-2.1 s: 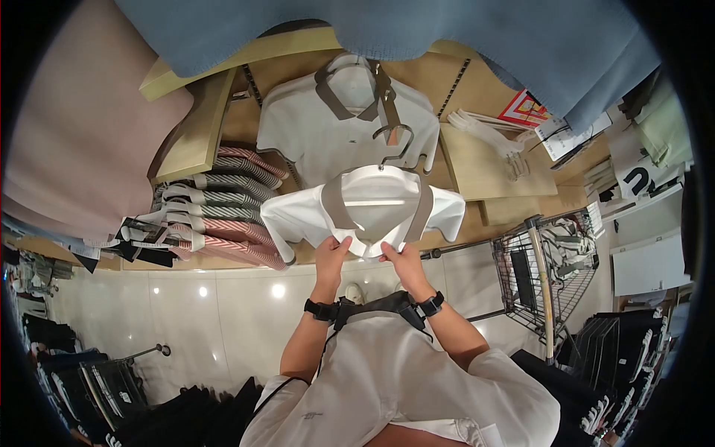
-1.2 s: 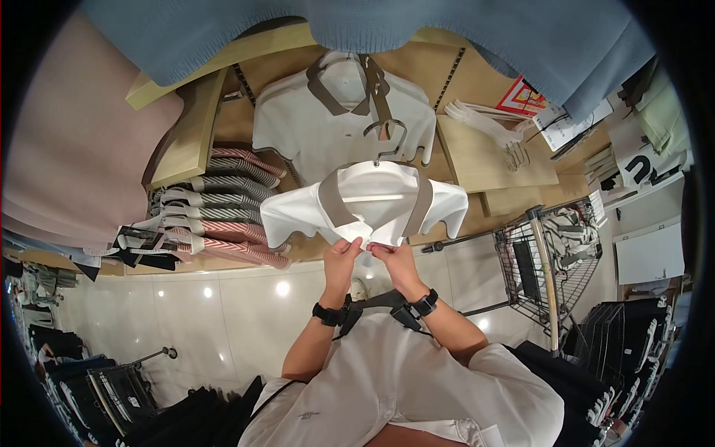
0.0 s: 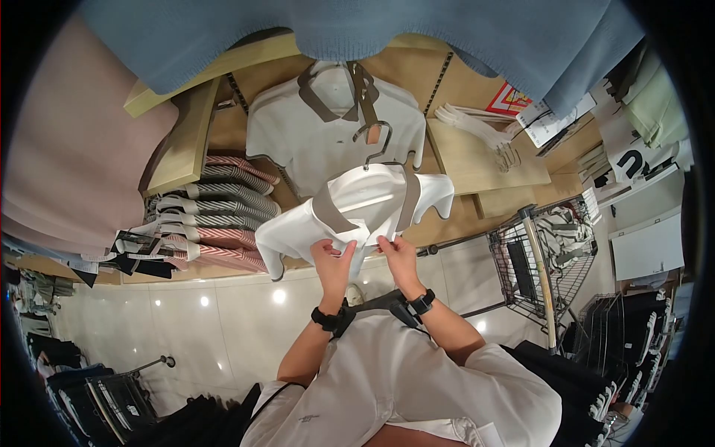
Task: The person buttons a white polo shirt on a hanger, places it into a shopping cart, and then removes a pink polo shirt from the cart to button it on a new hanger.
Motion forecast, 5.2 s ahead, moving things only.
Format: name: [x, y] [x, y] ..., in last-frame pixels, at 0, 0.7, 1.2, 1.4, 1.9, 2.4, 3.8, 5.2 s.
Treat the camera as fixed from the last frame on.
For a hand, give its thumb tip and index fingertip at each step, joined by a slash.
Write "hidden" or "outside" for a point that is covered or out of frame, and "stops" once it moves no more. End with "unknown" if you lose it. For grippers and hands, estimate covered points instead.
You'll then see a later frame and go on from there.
white polo shirt with brown collar on a hanger: [353, 215] [365, 210] [362, 210] [359, 208] [359, 210] [358, 208] [356, 197] [350, 212]
left hand: [352, 242]/[336, 242] [363, 238]/[364, 234] [367, 237]/[368, 234] [367, 238]/[367, 232] [368, 237]/[366, 229] [365, 238]/[360, 233] [377, 213]/[374, 214] [366, 227]/[366, 226]
right hand: [380, 238]/[378, 242] [375, 243]/[375, 242] [376, 238]/[377, 240] [376, 237]/[376, 236] [375, 231]/[374, 229] [390, 230]/[391, 231] [384, 227]/[387, 221] [401, 236]/[401, 217]

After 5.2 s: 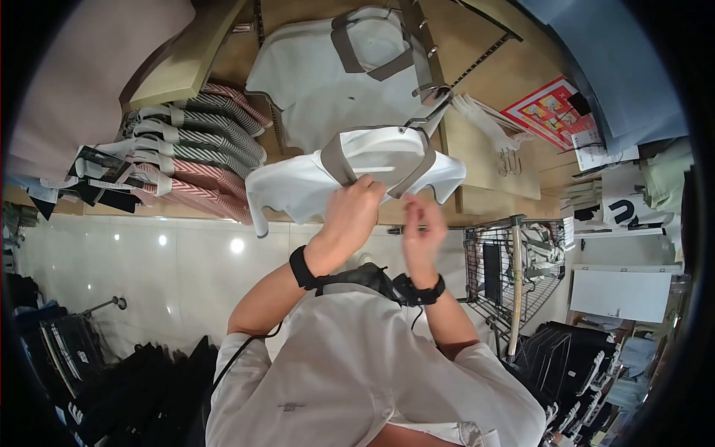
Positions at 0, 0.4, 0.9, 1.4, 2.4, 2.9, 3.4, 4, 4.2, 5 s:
white polo shirt with brown collar on a hanger: [349, 173] [337, 177] [348, 131] [344, 103] [345, 115] stops
metal shopping cart: [514, 268] [514, 268] [514, 268] [514, 268] [540, 265] [532, 272] [534, 284] [528, 284] [528, 283] [538, 286]
left hand: [378, 195]/[378, 193] [375, 199]/[377, 192] [307, 204]/[307, 193] [286, 201]/[284, 192] [319, 231]/[312, 225] [393, 274]/[385, 267] [417, 359]/[408, 354] [398, 374]/[391, 369] [392, 380]/[385, 375] [516, 341]/[503, 330]
right hand: [408, 212]/[413, 192] [405, 170]/[414, 139] [425, 78]/[431, 64] [400, 59]/[414, 45] [514, 257]/[515, 256] [513, 300]/[519, 304] [515, 305]/[520, 307] [514, 304]/[518, 305] [514, 304]/[516, 304] [515, 313]/[515, 305]

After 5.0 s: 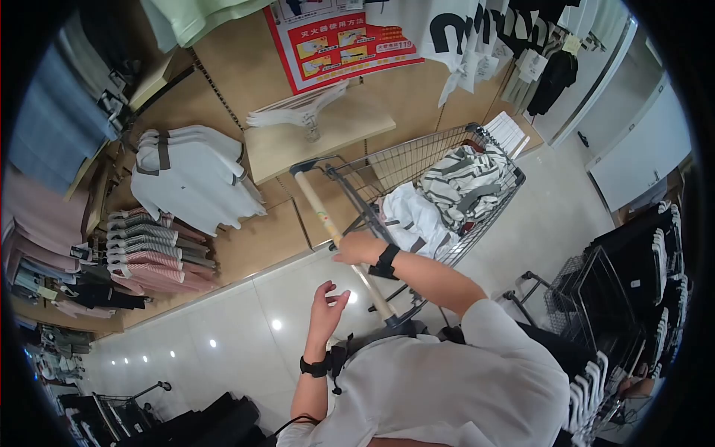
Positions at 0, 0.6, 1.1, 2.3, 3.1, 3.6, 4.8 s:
white polo shirt with brown collar: [416, 221] [408, 219] [410, 217] [422, 141] [179, 369] [185, 349] [176, 252]
left hand: [345, 294]/[330, 286] [380, 290]/[363, 288] [382, 290]/[363, 285] [331, 289]/[306, 266] [157, 353]/[167, 330] [155, 365]/[164, 349] [167, 276]/[169, 265]
right hand: [338, 260]/[351, 251] [414, 220]/[419, 221] [413, 245]/[411, 243] [481, 159]/[463, 127] [153, 379]/[145, 367] [151, 293]/[155, 286] [149, 218]/[150, 215]

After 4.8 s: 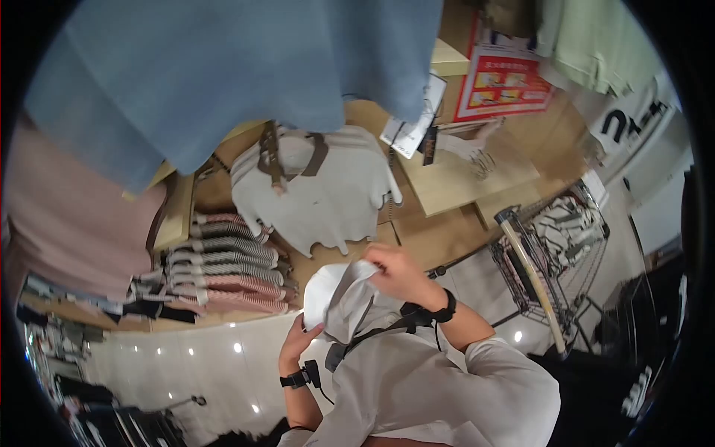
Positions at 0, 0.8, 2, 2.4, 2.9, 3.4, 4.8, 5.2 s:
white polo shirt with brown collar: [346, 299] [381, 276] [355, 289] [361, 295] [337, 291] [322, 292] [343, 285] [363, 301]
white plastic hanger: hidden hidden [466, 140] [469, 140] [462, 176] [443, 247] [393, 285] [386, 286]
left hand: [325, 331]/[314, 310] [330, 288]/[330, 279] [327, 309]/[324, 302] [326, 299]/[325, 295] [315, 276]/[311, 270] [295, 277]/[288, 272] [406, 298]/[392, 271] [376, 310]/[358, 292]
right hand: [367, 267]/[368, 261] [417, 258]/[423, 255] [472, 144]/[471, 144] [477, 150]/[472, 140] [494, 183]/[480, 170] [459, 255]/[453, 236] [405, 291]/[414, 262] [405, 284]/[414, 267]

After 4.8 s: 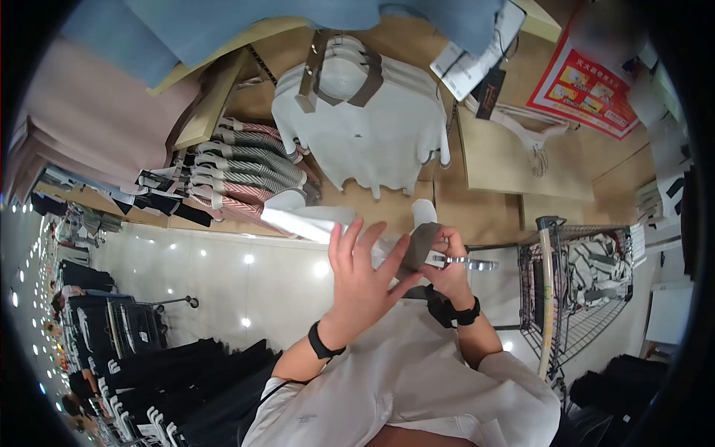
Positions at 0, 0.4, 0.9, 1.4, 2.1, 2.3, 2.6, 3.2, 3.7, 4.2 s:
white polo shirt with brown collar: [346, 229] [346, 258] [340, 261] [352, 254] [371, 232] [375, 232] [374, 243] [370, 215] [359, 199] [357, 191]
white plastic hanger: [402, 248] [409, 243] [369, 240] [331, 227] [350, 200] [362, 202] [367, 211] [350, 158] [326, 159] [340, 155]
left hand: [408, 270]/[402, 233] [372, 269]/[359, 242] [339, 266]/[314, 239] [307, 247]/[288, 228] [326, 213]/[311, 210] [335, 212]/[321, 208] [335, 221]/[322, 215] [291, 220]/[275, 201] [279, 201]/[269, 194] [252, 193]/[249, 194]
right hand: [413, 261]/[434, 232] [414, 253]/[431, 238] [404, 256]/[413, 229] [454, 221]/[445, 220] [469, 224]/[480, 221] [428, 249]/[440, 237] [448, 230]/[459, 194] [392, 184]/[410, 165] [365, 176]/[381, 162] [447, 193]/[455, 190]

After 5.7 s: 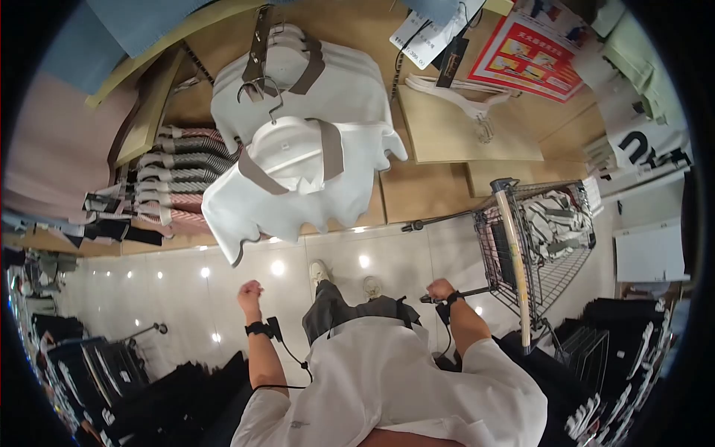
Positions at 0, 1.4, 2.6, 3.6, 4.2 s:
white polo shirt with brown collar: [299, 184] [314, 186] [328, 224] [340, 190] [351, 177]
left hand: [256, 283]/[256, 281] [279, 282]/[265, 280] [285, 293]/[284, 293] [310, 215]/[291, 196] [296, 179]/[294, 175]
right hand: [425, 290]/[430, 295] [368, 235]/[368, 227] [399, 264]/[403, 265] [409, 243]/[416, 243] [401, 234]/[410, 230]

